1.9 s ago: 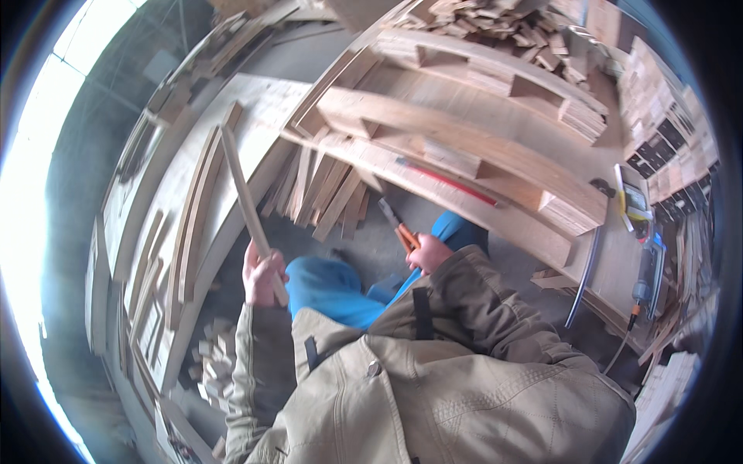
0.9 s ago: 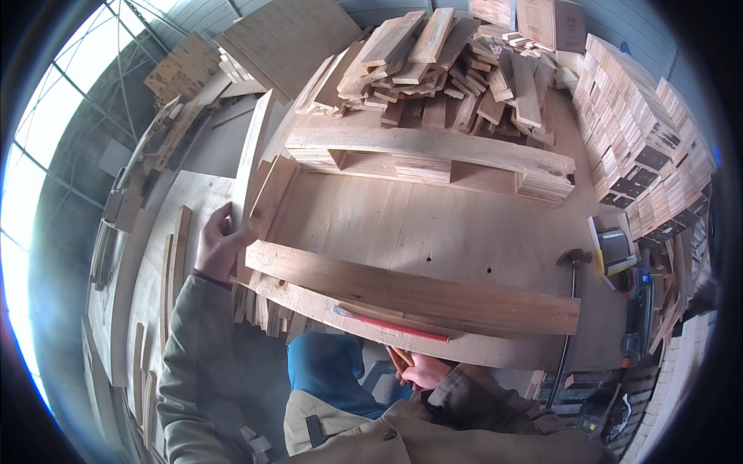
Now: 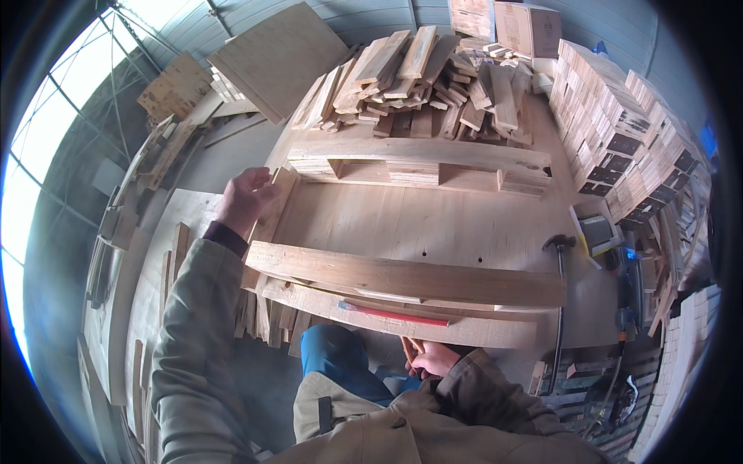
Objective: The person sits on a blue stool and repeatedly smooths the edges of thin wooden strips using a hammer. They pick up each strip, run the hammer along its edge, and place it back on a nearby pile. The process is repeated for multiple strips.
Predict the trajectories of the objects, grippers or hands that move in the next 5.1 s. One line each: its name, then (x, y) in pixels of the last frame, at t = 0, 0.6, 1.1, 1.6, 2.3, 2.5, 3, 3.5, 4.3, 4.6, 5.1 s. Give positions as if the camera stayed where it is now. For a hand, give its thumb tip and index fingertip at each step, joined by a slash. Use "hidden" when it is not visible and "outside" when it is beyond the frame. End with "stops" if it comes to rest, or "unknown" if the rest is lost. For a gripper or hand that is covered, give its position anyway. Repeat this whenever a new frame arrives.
orange-handled pliers: (410, 347) (422, 339) (421, 345) (449, 357) (446, 350) (449, 351) (452, 350) (453, 350) (449, 350) stops
thin wooden strip: (247, 224) (247, 224) (247, 224) (247, 224) (247, 224) (247, 224) (247, 224) (247, 224) (250, 220) (251, 218) (222, 248)
left hand: (276, 186)/(268, 172) (287, 311)/(276, 292) (285, 307)/(281, 292) (343, 312)/(343, 299) (328, 336)/(323, 320) (333, 345)/(330, 328) (358, 333)/(354, 312) (304, 314)/(295, 298) (254, 250)/(245, 242) (250, 244)/(246, 245) (215, 287)/(222, 285)
right hand: (413, 362)/(405, 344) (427, 362)/(430, 356) (428, 368)/(430, 361) (447, 383)/(449, 379) (443, 380)/(449, 370) (446, 378)/(449, 373) (448, 377)/(452, 370) (451, 377)/(454, 371) (448, 375)/(454, 369) stops

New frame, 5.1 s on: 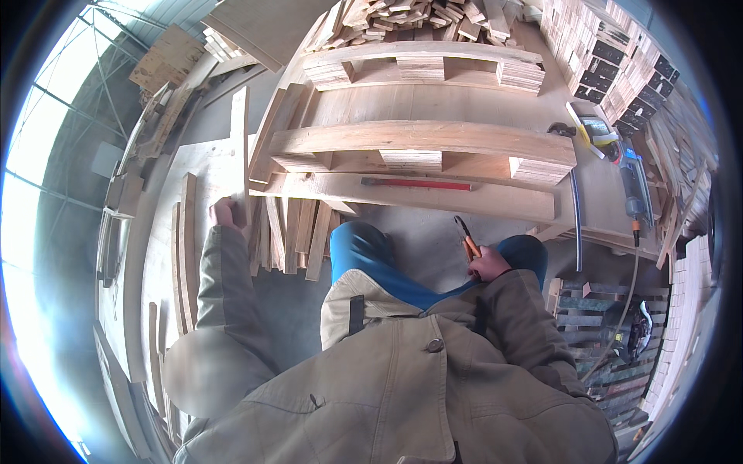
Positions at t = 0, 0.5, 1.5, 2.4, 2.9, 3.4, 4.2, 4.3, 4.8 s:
orange-handled pliers: (468, 240) (468, 240) (494, 253) (499, 241) (509, 238) (509, 230) stops
thin wooden strip: (239, 157) (259, 192) (432, 238) (447, 237) (441, 239) stops
left hand: (231, 198)/(239, 196) (248, 228)/(278, 226) (374, 296)/(386, 280) (396, 298)/(407, 286) (390, 294)/(401, 283) stops
right hand: (470, 269)/(472, 262) (471, 267)/(472, 263) (492, 283)/(490, 272) (494, 273)/(494, 254) (521, 266)/(517, 249) (526, 258)/(519, 238) (525, 257)/(522, 242) (525, 257)/(522, 243) (512, 260)/(519, 254)

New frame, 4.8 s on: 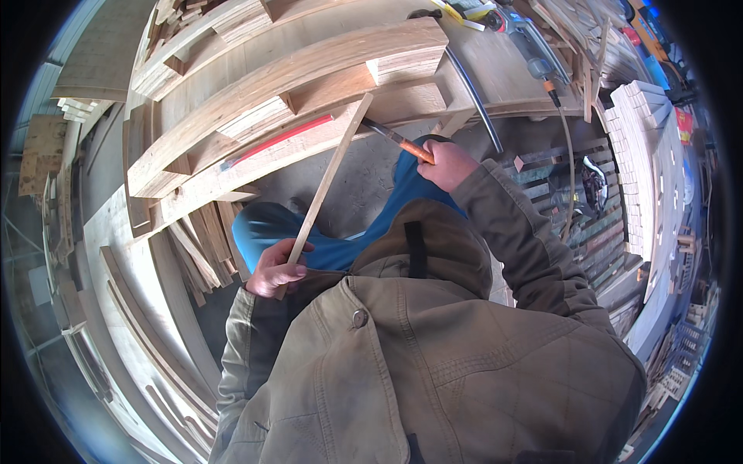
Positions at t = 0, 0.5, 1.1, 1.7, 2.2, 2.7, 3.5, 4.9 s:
orange-handled pliers: (402, 142) (405, 149) (402, 155) (376, 155) (378, 155) (370, 151) (367, 144) (373, 143)
thin wooden strip: (325, 186) (331, 184) (337, 186) (334, 178) (330, 179) (331, 175) (339, 173) (346, 179)
left hand: (302, 270)/(310, 250) (311, 275)/(313, 250) (317, 275)/(316, 251) (328, 268)/(329, 245) (317, 269)/(322, 243) (325, 270)/(326, 242) (337, 267)/(333, 243) (342, 276)/(340, 246)
right hand: (419, 169)/(425, 160) (412, 175)/(425, 168) (407, 181)/(418, 180) (367, 185)/(375, 186) (375, 188)/(382, 186) (362, 184)/(360, 184) (351, 167)/(345, 173) (352, 174)/(361, 162)

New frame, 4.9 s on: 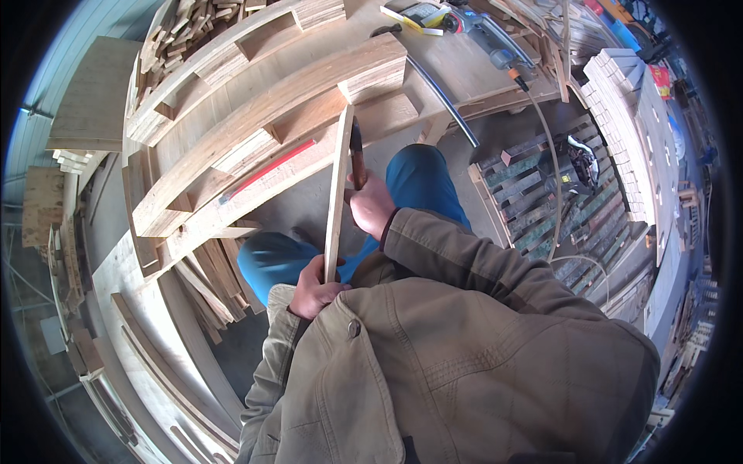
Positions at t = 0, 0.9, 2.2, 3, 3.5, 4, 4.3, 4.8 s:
orange-handled pliers: (358, 160) (388, 163) (375, 186) (374, 197) (379, 202) (377, 199) (375, 193) (378, 179)
thin wooden strip: (337, 197) (310, 216) (166, 208) (140, 110) (123, 58) (135, 71) (135, 71) hidden
left hand: (346, 289)/(340, 262) (311, 303)/(316, 276) (202, 276)/(191, 251) (145, 161)/(142, 146) (110, 63)/(109, 73) (110, 105)/(111, 110) (92, 164)/(93, 166) (155, 288)/(156, 285)
right hand: (342, 192)/(350, 180) (391, 195)/(390, 183) (391, 209)/(386, 195) (390, 212)/(384, 202) (395, 213)/(387, 209) (392, 213)/(385, 207) (390, 214)/(387, 204) (390, 203)/(388, 195)

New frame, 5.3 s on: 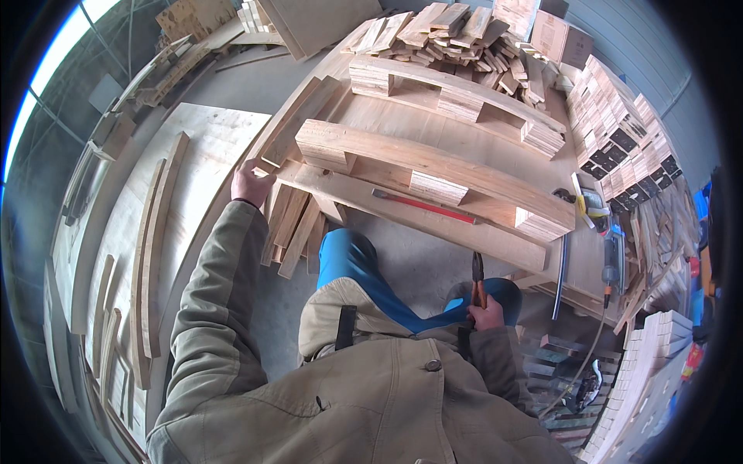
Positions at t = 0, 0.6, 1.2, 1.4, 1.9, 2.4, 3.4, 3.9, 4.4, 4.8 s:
thin wooden strip: (282, 122) (287, 115) (290, 119) (291, 118) (286, 123) (238, 139) (246, 158) (274, 138) (278, 135) (276, 126)
left hand: (272, 177)/(256, 162) (284, 160)/(266, 146) (283, 156)/(279, 152) (279, 159)/(277, 153) (251, 162)/(247, 153) (192, 153)/(183, 142) (195, 104)/(186, 98) (261, 81)/(231, 65) (309, 108)/(255, 88) (337, 155)/(301, 133)

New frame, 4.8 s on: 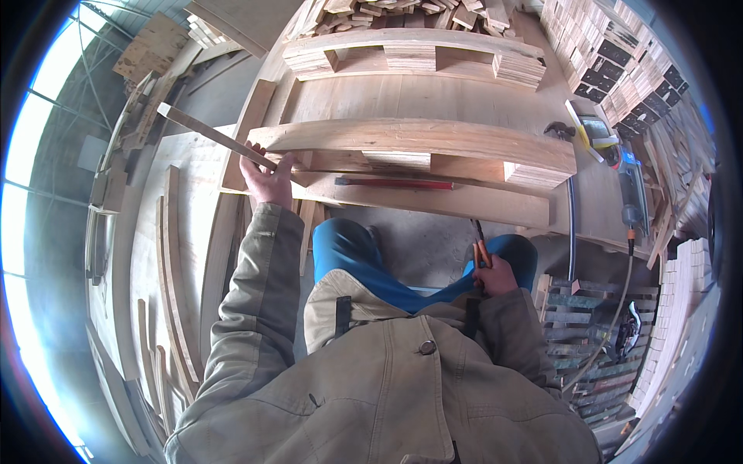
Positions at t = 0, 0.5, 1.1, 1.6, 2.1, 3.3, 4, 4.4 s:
orange-handled pliers: (481, 246) (478, 245) (468, 252) (449, 260) (450, 258) stops
thin wooden strip: (230, 144) (269, 157) (376, 233) (387, 240) (389, 243) (391, 241) (395, 242) (398, 245)
left hand: (291, 155)/(251, 144) (300, 221)/(291, 198) (353, 289)/(355, 266) (358, 292)/(359, 270) (357, 295)/(360, 272) stops
right hand: (477, 272)/(479, 267) (475, 272)/(476, 266) (468, 281)/(470, 269) (464, 287)/(461, 266) (465, 285)/(463, 264) (463, 285)/(462, 262) (465, 285)/(463, 264) (464, 282)/(466, 272)

